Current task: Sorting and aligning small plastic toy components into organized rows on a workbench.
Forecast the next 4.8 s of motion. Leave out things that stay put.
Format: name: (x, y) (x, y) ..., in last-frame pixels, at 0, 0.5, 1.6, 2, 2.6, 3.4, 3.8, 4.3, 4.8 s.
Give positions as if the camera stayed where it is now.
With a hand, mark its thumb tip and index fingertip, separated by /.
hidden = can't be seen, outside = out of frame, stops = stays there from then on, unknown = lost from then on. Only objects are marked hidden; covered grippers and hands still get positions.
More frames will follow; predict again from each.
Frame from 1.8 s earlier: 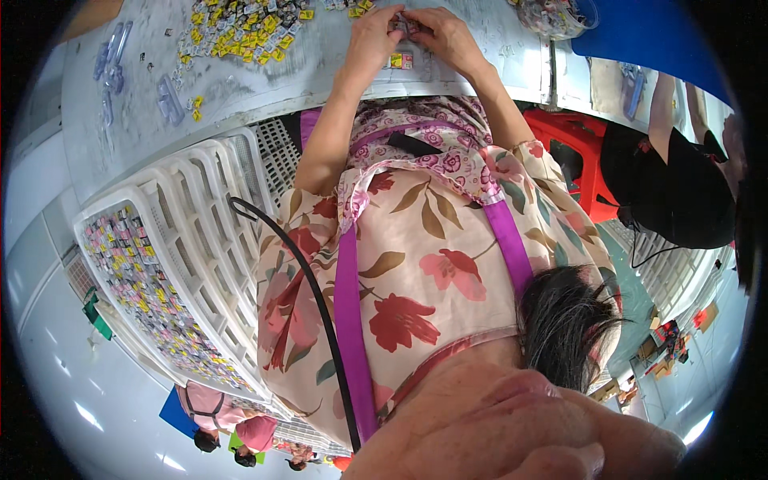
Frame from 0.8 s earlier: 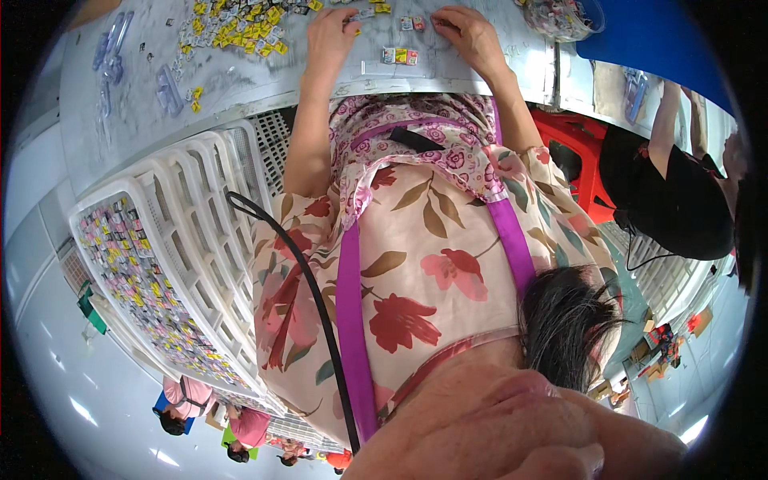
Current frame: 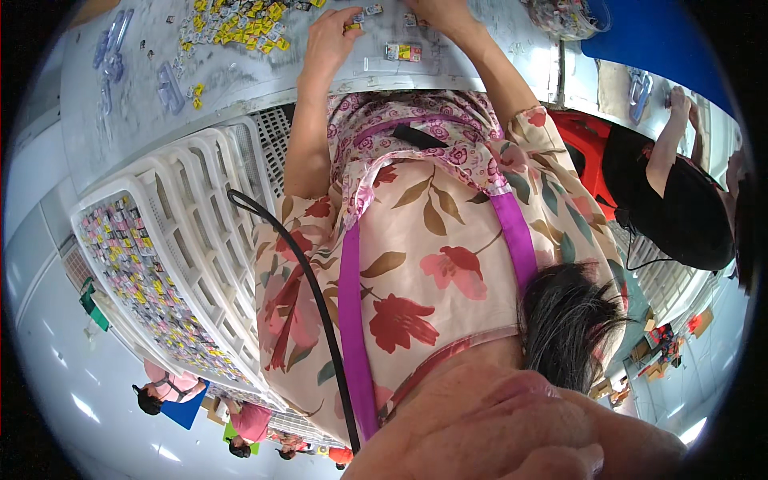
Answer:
white toy tile: (373, 10) (373, 10) (399, 19) stops
yellow toy tile: hidden hidden hidden hidden hidden (282, 21) (370, 18) stops
left hand: (356, 31)/(353, 10) (342, 33)/(339, 14) outside (381, 25)/(379, 9) (267, 12)/(262, 5) (290, 23)/(277, 14) (372, 23)/(365, 11) (378, 28)/(376, 10) (381, 29)/(378, 11)
right hand: outside (379, 13)/(382, 10) (449, 10)/(448, 0) (452, 8)/outside (337, 13)/(328, 4) outside (436, 14)/(439, 10) (426, 26)/(434, 18) (433, 32)/(439, 22)

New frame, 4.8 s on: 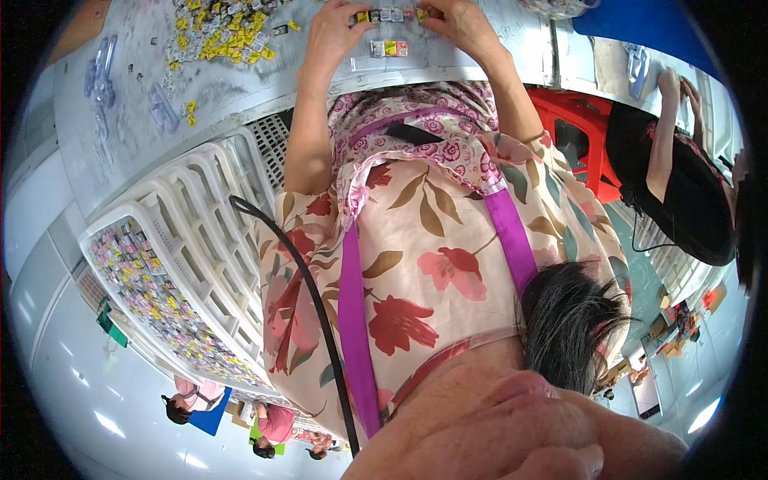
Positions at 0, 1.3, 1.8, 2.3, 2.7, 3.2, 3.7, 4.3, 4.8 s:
left hand: (370, 25)/(365, 7) outside outside (352, 22)/(347, 8) (357, 33)/(354, 10) (356, 32)/(360, 13) (353, 35)/(357, 13) (355, 37)/(350, 12) (363, 33)/(355, 15)
right hand: (423, 24)/(428, 13) (430, 21)/(430, 4) (431, 18)/(430, 1) (423, 23)/outside (407, 25)/(405, 4) (397, 23)/(398, 10) stops

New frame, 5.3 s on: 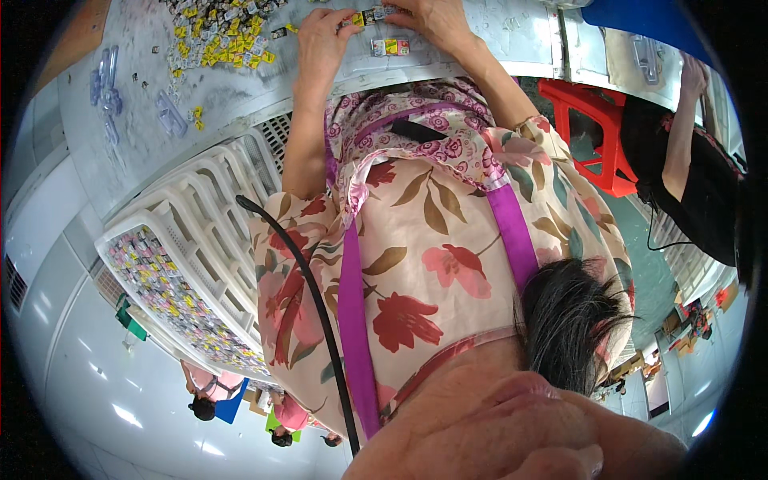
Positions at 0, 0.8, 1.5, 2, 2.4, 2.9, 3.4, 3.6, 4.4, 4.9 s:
pink toy tile: hidden hidden (408, 63) (410, 60) (412, 57) (414, 55) (416, 52) (417, 51) (421, 48) (400, 52)
white toy tile: (389, 11) (391, 9) (398, 63) (403, 61) (405, 56) (402, 57) (402, 56) (400, 56) (410, 48) (385, 57)
white toy tile: (379, 13) (380, 11) (388, 63) (393, 61) (394, 57) (393, 57) (392, 57) (390, 56) (398, 49) (374, 61)
black toy tile: (368, 16) (369, 12) (377, 64) (381, 60) (383, 57) (382, 57) (381, 57) (380, 56) (388, 49) (361, 66)
yellow toy tile: (359, 19) (358, 15) (367, 65) (371, 61) (372, 57) (372, 57) (371, 57) (370, 59) (376, 50) (349, 73)
yellow toy tile: hidden hidden (424, 64) hidden hidden hidden hidden hidden (433, 47) (424, 36)
left hand: (357, 26)/(350, 12) (350, 19)/(348, 7) (360, 67)/(362, 53) (365, 65)/(369, 53) (370, 62)/(366, 53) (391, 59)/(390, 53) (372, 58)/(366, 48) (375, 61)/(369, 52) (364, 53)/(349, 37) (350, 55)/(357, 44)
right hand: (392, 18)/(392, 4) (403, 16)/(397, 2) (410, 68)/(401, 50) (417, 69)/(411, 53) (418, 65)/(416, 50) (429, 72)/(421, 49) (420, 84)/(408, 53) (419, 86)/(407, 54) (424, 61)/(420, 24) (414, 53)/(395, 13)

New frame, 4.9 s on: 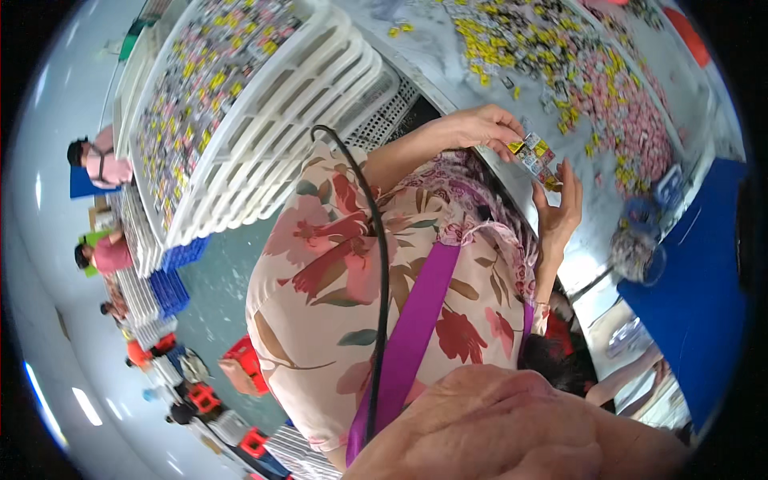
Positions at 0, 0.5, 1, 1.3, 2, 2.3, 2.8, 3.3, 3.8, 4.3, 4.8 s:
clear plastic tray with toy tiles: (534, 157) outside (192, 75) hidden hidden hidden hidden hidden hidden hidden hidden
pink toy tile: (545, 176) outside hidden hidden hidden hidden hidden hidden hidden hidden hidden
yellow toy tile: (515, 148) (307, 23) hidden hidden hidden hidden hidden hidden hidden hidden hidden
yellow toy tile: (554, 185) outside hidden hidden hidden hidden hidden hidden hidden hidden hidden
clear plastic tray: hidden hidden hidden hidden outside outside outside outside (506, 158) hidden hidden
black toy tile: (503, 71) (503, 71) (503, 71) (503, 71) (503, 71) (503, 71) (503, 71) (503, 71) (503, 71) (508, 68) (514, 84)
left hand: (517, 139)/(522, 140) (287, 23)/(298, 9) (181, 67)/(184, 67) (173, 82)/(162, 82) outside outside outside (453, 14)/(458, 5) (513, 161)/(521, 159) (501, 69)/(513, 66) (521, 94)/(525, 84)
right hand: (537, 183)/(563, 159) (518, 130)/(543, 100) (535, 151)/(546, 136) (532, 151)/(541, 138) (528, 153)/(532, 143) (530, 155)/(533, 143) (528, 154)/(531, 142) (539, 157)/(544, 145) (575, 136)/(578, 136) (540, 106)/(545, 108) (544, 117)/(548, 119)

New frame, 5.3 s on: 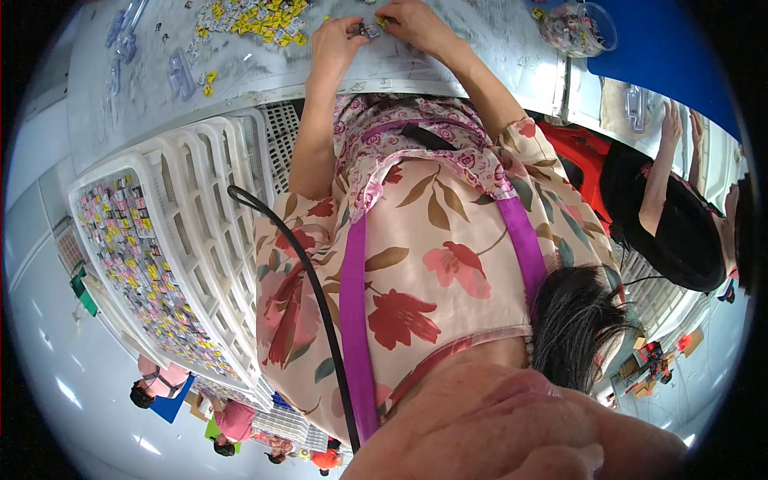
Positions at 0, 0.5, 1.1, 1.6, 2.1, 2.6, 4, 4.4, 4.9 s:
black toy tile: (356, 29) (365, 27) (402, 42) (404, 48) stops
white toy tile: (372, 30) (376, 26) (414, 41) (415, 49) stops
yellow toy tile: (383, 20) (385, 23) (426, 40) (425, 43) (424, 45) (423, 48) stops
left hand: (367, 39)/(360, 18) (368, 35)/(362, 18) (404, 50)/(403, 31) (396, 58)/(396, 37) (395, 56)/(393, 38) (396, 59)/(392, 40) (276, 6)/(258, 3) outside outside
right hand: (383, 25)/(383, 19) (379, 28)/(384, 24) (418, 50)/(420, 39) (417, 55)/(419, 42) (419, 54)/(418, 40) (424, 58)/(423, 41) (377, 10)/(376, 6) outside outside

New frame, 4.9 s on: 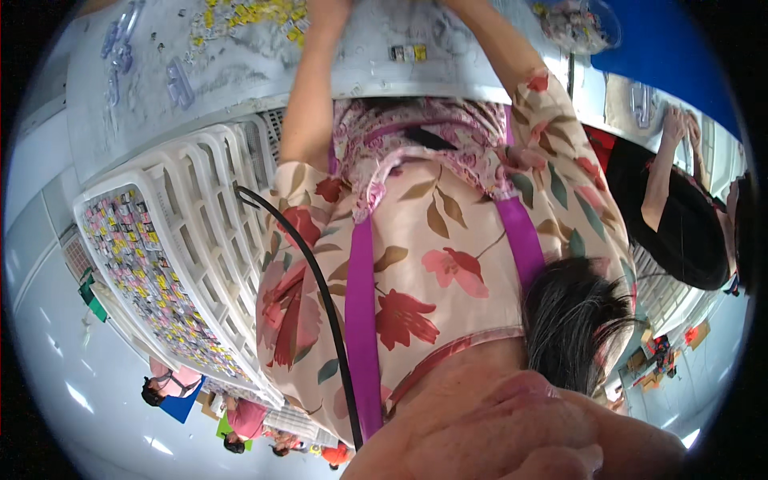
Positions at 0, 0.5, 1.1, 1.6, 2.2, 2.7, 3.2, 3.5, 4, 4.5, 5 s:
pink toy tile: hidden hidden hidden hidden hidden (367, 26) (367, 26) (371, 25) (375, 25) (375, 23) (383, 24)
gray toy tile: hidden hidden hidden hidden hidden (338, 12) (352, 22) (360, 26) (363, 26) (364, 24) (372, 26)
left hand: outside (361, 8)/(357, 1) (401, 11)/(398, 3) (398, 19)/(401, 8) (362, 13)/(357, 7) (339, 14)/(334, 2) (358, 26)/(351, 14) (367, 33)/(364, 15) (369, 31)/(370, 16) (370, 28)/(368, 15) (336, 21)/(330, 8)
right hand: outside (407, 12)/(406, 2) (430, 33)/(422, 19) (428, 22)/(428, 10) (424, 19)/(430, 11) (371, 1)/outside outside outside (385, 16)/(387, 11) (385, 21)/(390, 15) (365, 8)/(368, 2)

